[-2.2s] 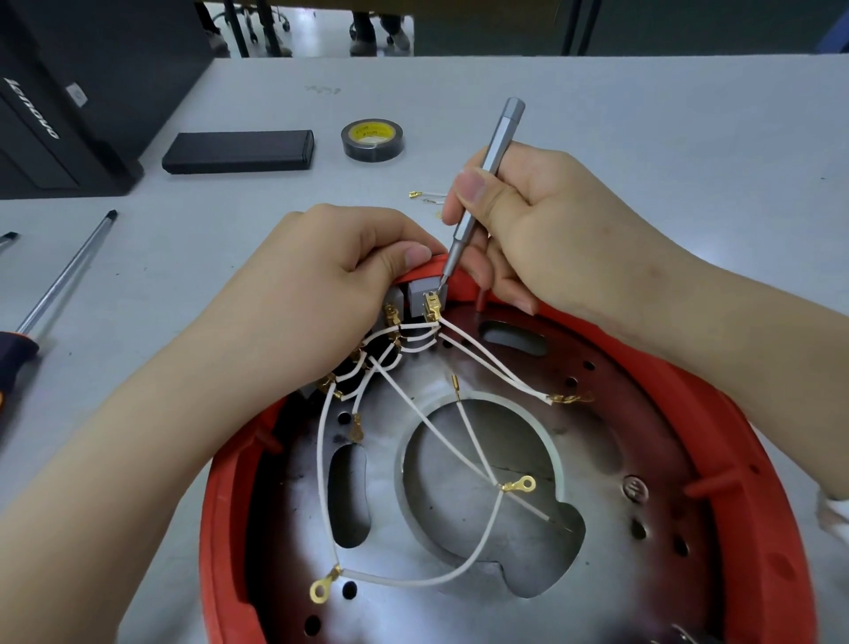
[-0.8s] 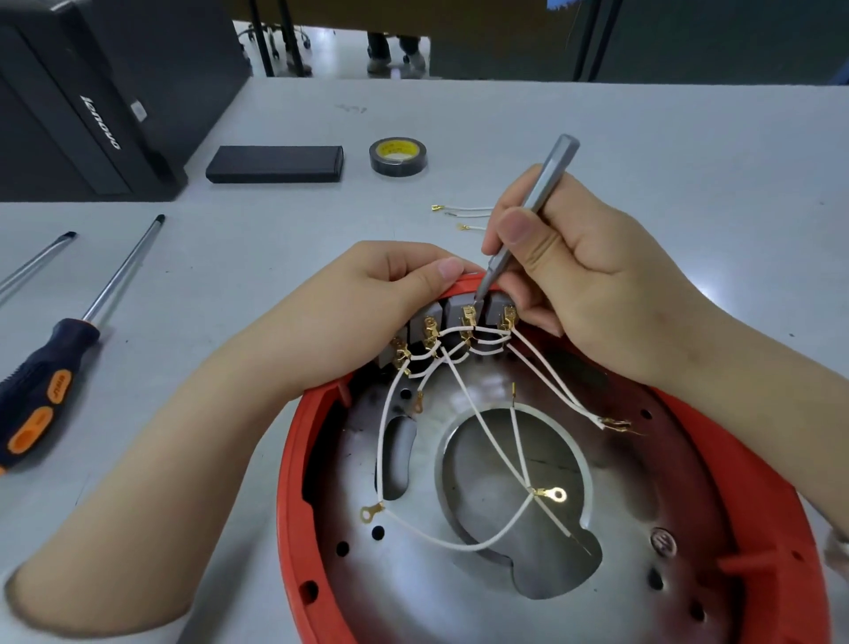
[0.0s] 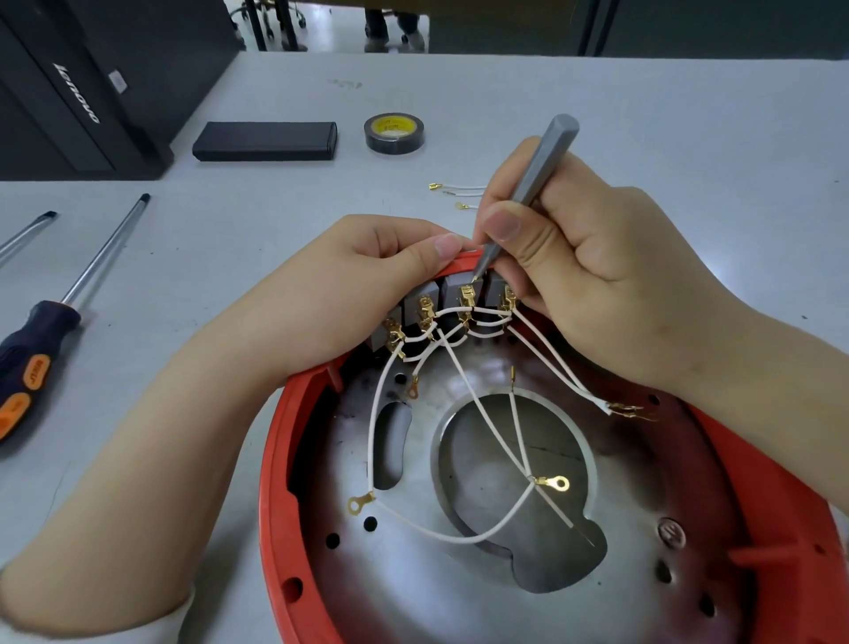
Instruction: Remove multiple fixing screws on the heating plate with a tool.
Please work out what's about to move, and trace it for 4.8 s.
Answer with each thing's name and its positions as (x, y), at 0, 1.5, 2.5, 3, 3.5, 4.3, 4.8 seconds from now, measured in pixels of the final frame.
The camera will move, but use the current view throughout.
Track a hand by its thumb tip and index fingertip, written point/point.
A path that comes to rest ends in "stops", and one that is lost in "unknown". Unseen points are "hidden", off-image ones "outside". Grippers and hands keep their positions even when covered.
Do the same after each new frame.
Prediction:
silver precision screwdriver: (523, 195) (516, 211) (501, 172) (613, 239) (592, 262) (590, 271) (591, 272)
right hand: (481, 197)/(481, 221) (478, 215)/(467, 233) (466, 167)/(470, 206) (585, 264)/(560, 261) (527, 284)/(515, 267) (520, 280)/(519, 282) (523, 277)/(521, 283)

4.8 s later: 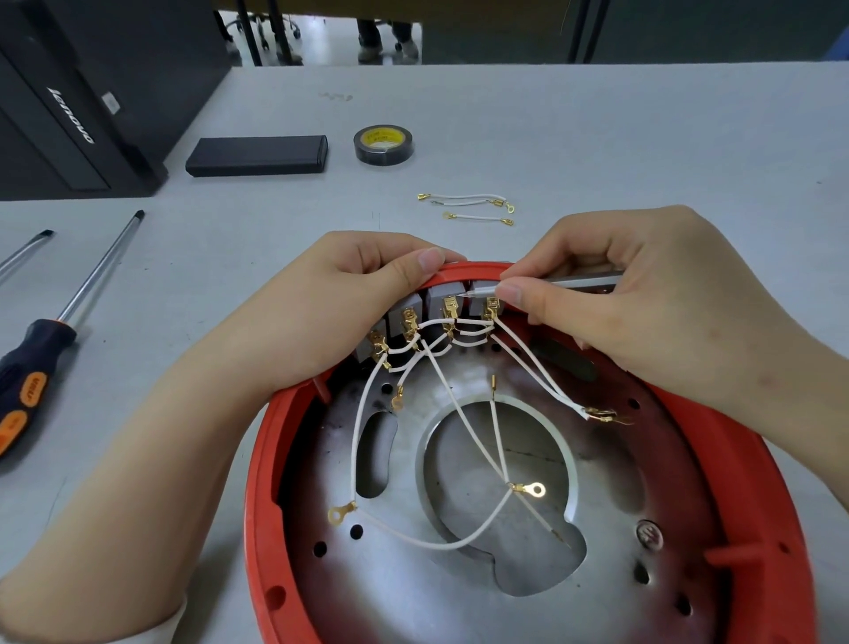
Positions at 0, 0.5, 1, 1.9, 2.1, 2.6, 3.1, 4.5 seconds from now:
silver precision screwdriver: (564, 283) (562, 286) (550, 253) (520, 226) (536, 231) (546, 279) (544, 282) (521, 254)
right hand: (499, 289)/(498, 294) (492, 294)/(498, 301) (488, 274)/(491, 283) (467, 264)/(471, 271) (478, 227)/(462, 247) (520, 280)/(519, 294) (510, 280)/(513, 295) (480, 236)/(527, 254)

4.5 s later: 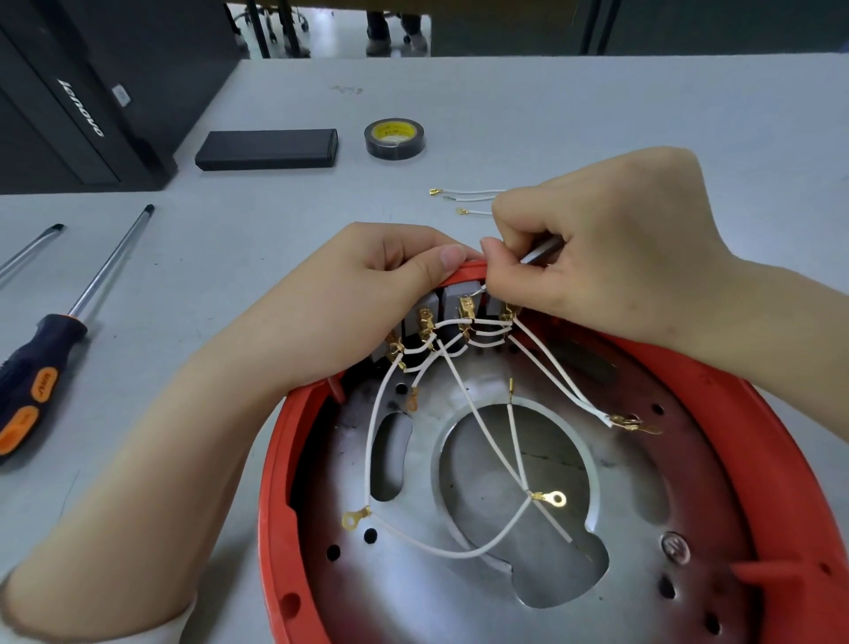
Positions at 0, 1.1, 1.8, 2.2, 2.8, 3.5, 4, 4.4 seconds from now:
silver precision screwdriver: (541, 251) (509, 278) (499, 286) (498, 286) (493, 289) (486, 288) (492, 261) (567, 174)
right hand: (498, 233)/(547, 252) (525, 222)/(580, 254) (517, 230)/(562, 256) (527, 224)/(562, 259) (514, 230)/(555, 253) (503, 232)/(544, 259) (486, 208)/(543, 240) (575, 189)/(540, 167)

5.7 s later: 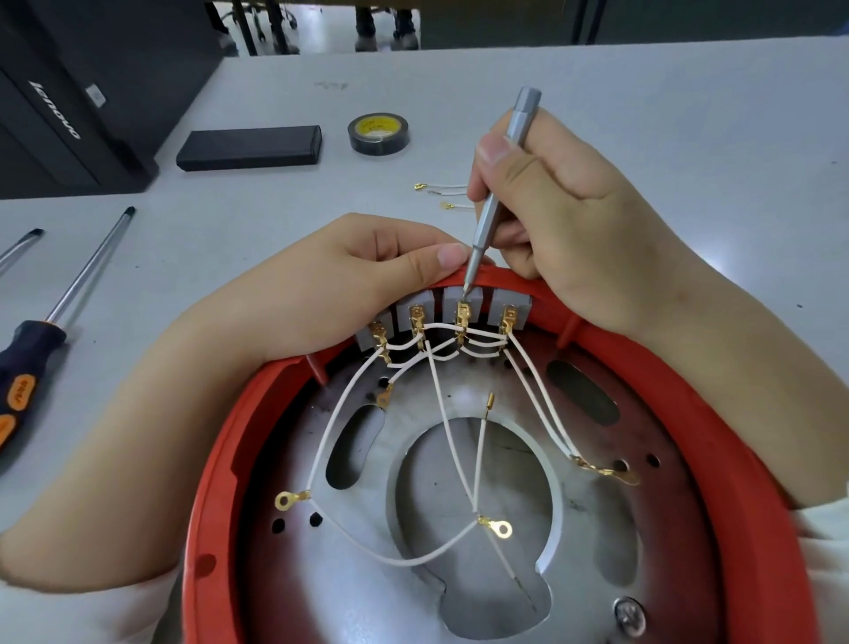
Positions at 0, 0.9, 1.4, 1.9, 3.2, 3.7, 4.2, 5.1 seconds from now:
silver precision screwdriver: (497, 189) (498, 189) (480, 192) (476, 201) (501, 190) (505, 187) (493, 193) (511, 189)
right hand: (476, 134)/(469, 192) (463, 152)/(467, 188) (450, 138)/(457, 198) (446, 144)/(454, 205) (476, 141)/(471, 195) (477, 139)/(475, 191) (460, 150)/(463, 204) (485, 145)/(482, 201)

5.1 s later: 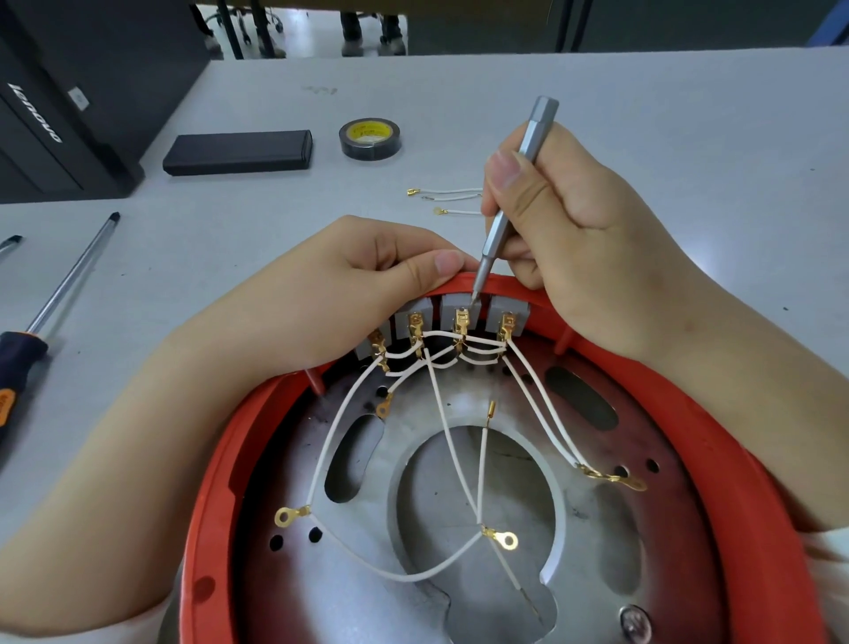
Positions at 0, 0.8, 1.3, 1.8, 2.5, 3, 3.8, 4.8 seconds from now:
silver precision screwdriver: (511, 197) (499, 204) (506, 201) (510, 199) (502, 212) (512, 175) (494, 221) (497, 271)
round red cooker base with metal plate and wires: (482, 522) (480, 523) (480, 521) (480, 522) (477, 535) (517, 523) (502, 533) (502, 536)
left hand: (467, 254)/(500, 279) (463, 254)/(497, 285) (467, 252)/(495, 282) (464, 253)/(499, 281) (471, 260)/(494, 297) (491, 239)/(523, 265) (456, 272)/(494, 304) (468, 277)/(478, 333)
right hand: (485, 153)/(482, 208) (471, 158)/(474, 213) (482, 157)/(478, 208) (485, 152)/(482, 203) (474, 161)/(475, 222) (492, 113)/(487, 182) (467, 191)/(467, 227) (444, 267)/(454, 281)

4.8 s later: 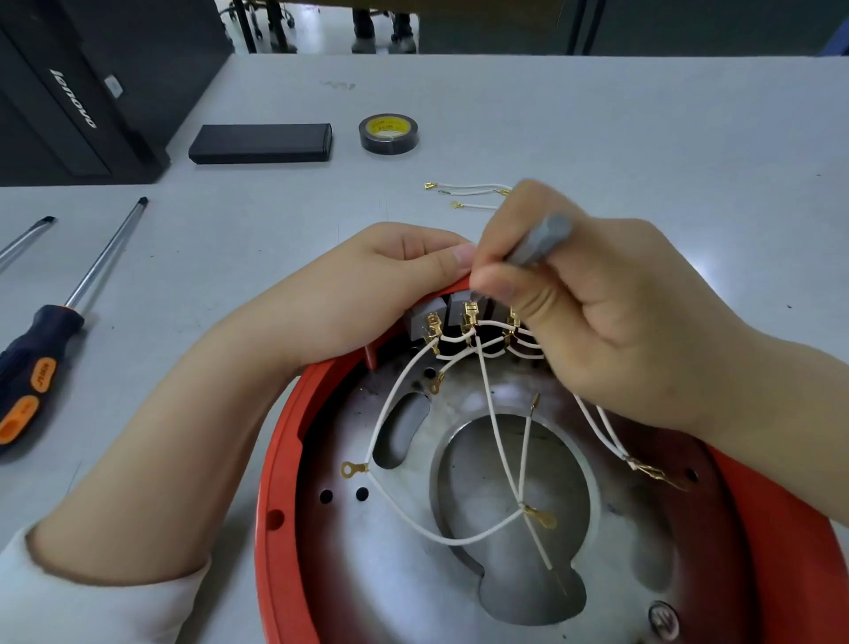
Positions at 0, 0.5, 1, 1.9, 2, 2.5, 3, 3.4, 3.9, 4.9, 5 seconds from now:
silver precision screwdriver: (524, 252) (491, 196) (531, 194) (486, 201) (479, 208) (519, 196) (515, 197) (520, 200) (528, 195) (517, 194) (512, 193)
left hand: (492, 261)/(499, 315) (473, 258)/(507, 283) (468, 256)/(499, 284) (472, 256)/(503, 280) (471, 254)/(499, 274) (474, 253)/(505, 278) (475, 247)/(502, 278) (475, 248)/(505, 280) (477, 250)/(513, 276) stops
right hand: (478, 246)/(481, 263) (456, 156)/(466, 200) (500, 171)/(495, 204) (453, 152)/(464, 208) (446, 156)/(460, 210) (493, 152)/(490, 201) (486, 156)/(487, 207) (487, 164)/(492, 211) (501, 156)/(501, 198) (486, 148)/(490, 201) (483, 145)/(485, 202)

